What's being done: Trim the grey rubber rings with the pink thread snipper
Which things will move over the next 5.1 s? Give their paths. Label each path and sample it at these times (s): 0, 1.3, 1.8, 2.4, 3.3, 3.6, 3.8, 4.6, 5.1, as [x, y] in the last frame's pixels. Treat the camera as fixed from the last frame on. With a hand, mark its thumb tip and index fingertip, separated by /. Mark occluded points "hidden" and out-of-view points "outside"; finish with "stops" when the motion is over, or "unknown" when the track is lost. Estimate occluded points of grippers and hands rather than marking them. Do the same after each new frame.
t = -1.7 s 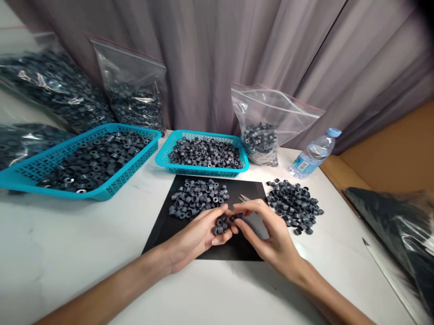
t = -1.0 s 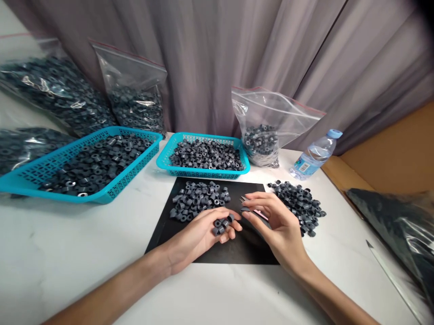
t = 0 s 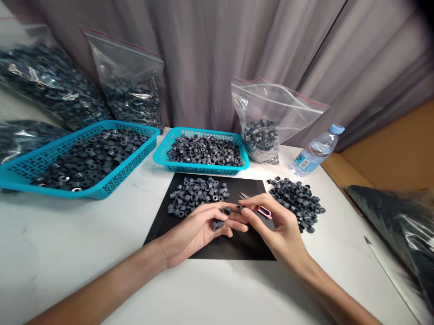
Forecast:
handful of grey rubber rings: [219, 222] [221, 224] [220, 220] [219, 223] [219, 242] [215, 232] [214, 231] [218, 224] [216, 223]
left hand: [229, 217]/[242, 209] [225, 220]/[241, 214] [226, 208]/[240, 210] [227, 212]/[237, 215] [240, 229]/[244, 249] [231, 212]/[236, 237] [231, 212]/[237, 236] [233, 205]/[239, 226] [235, 211]/[240, 221]
right hand: [246, 211]/[239, 206] [243, 223]/[231, 216] [254, 206]/[244, 198] [246, 210]/[238, 204] [232, 216]/[216, 203] [230, 217]/[220, 210] [233, 214]/[231, 214] [240, 214]/[238, 219] [248, 205]/[245, 209]

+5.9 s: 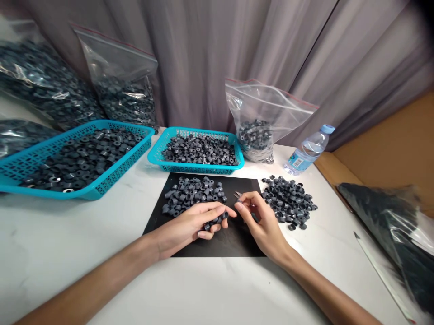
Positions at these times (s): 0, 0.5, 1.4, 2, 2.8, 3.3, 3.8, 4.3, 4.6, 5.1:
left hand: [228, 206]/[237, 214] [228, 207]/[231, 212] [227, 207]/[236, 210] [226, 207]/[230, 216] [226, 209]/[227, 217] [225, 209]/[224, 218] [225, 209]/[227, 219] [224, 209]/[228, 217] [225, 209]/[230, 218] [225, 211]/[231, 221]
right hand: [240, 204]/[239, 206] [236, 212]/[235, 213] [235, 211]/[234, 203] [233, 217]/[227, 208] [232, 217]/[227, 210] [231, 220]/[222, 209] [231, 218]/[227, 207] [232, 216]/[228, 210] [238, 210]/[230, 207] [238, 212]/[230, 201]

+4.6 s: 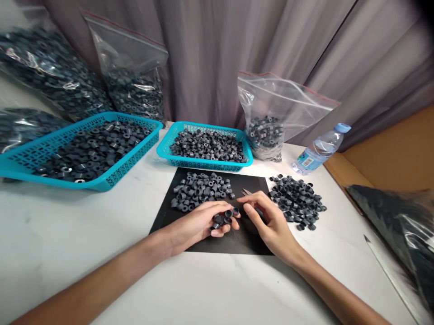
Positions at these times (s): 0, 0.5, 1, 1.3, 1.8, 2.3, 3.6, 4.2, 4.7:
left hand: [234, 205]/[239, 215] [234, 207]/[240, 217] [234, 205]/[238, 215] [234, 205]/[238, 214] [232, 196]/[240, 214] [238, 206]/[241, 217] [235, 202]/[241, 215] [236, 208]/[239, 218] [235, 206]/[239, 216]
right hand: [247, 207]/[239, 204] [248, 209]/[239, 197] [250, 208]/[251, 192] [244, 214]/[241, 202] [243, 213]/[238, 208] [244, 210]/[238, 204] [240, 214]/[233, 209] [241, 209]/[230, 203] [241, 213]/[237, 206]

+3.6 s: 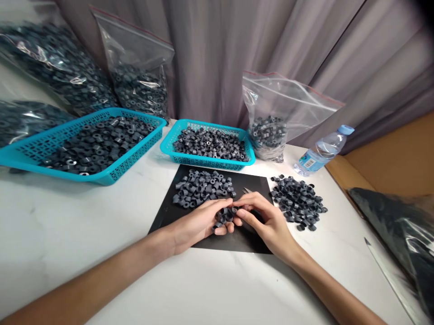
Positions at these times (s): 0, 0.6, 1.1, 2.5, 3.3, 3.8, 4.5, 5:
left hand: [236, 200]/[242, 213] [237, 206]/[240, 215] [237, 203]/[240, 214] [241, 205]/[244, 219] [239, 220]/[246, 216] [241, 200]/[245, 212] [237, 203]/[245, 218] [235, 202]/[238, 214]
right hand: [241, 211]/[234, 206] [242, 207]/[231, 200] [242, 210]/[238, 203] [246, 209]/[242, 201] [246, 209]/[241, 204] [247, 210]/[240, 202] [254, 197]/[250, 195] [242, 211]/[225, 191]

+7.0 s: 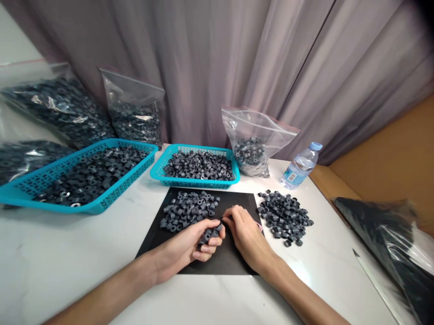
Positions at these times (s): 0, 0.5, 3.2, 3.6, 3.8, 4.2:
left hand: [221, 223]/[221, 238] [257, 111]/[254, 118] [260, 132]/[255, 131] unknown

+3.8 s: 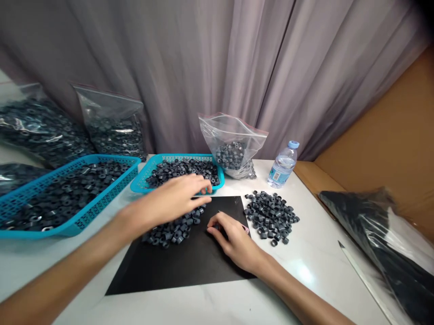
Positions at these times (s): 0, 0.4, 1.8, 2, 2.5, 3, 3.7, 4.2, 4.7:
grey rubber ring: hidden hidden [211, 228] [208, 232] [207, 230] [205, 237] [195, 246] [198, 246] [196, 243]
left hand: [212, 195]/[211, 191] [208, 209]/[205, 210] [202, 239]/[207, 236] [206, 238]/[208, 235] [203, 231]/[203, 225] [198, 236]/[197, 244] [194, 235]/[206, 238] [196, 237]/[205, 236] [204, 245]/[210, 234]
right hand: [211, 229]/[210, 232] [211, 230]/[209, 234] [214, 232]/[212, 224] [212, 234]/[210, 227] [213, 234]/[209, 226] [213, 239]/[208, 234] [210, 243]/[201, 235] [214, 239]/[207, 233] [212, 243]/[215, 223]

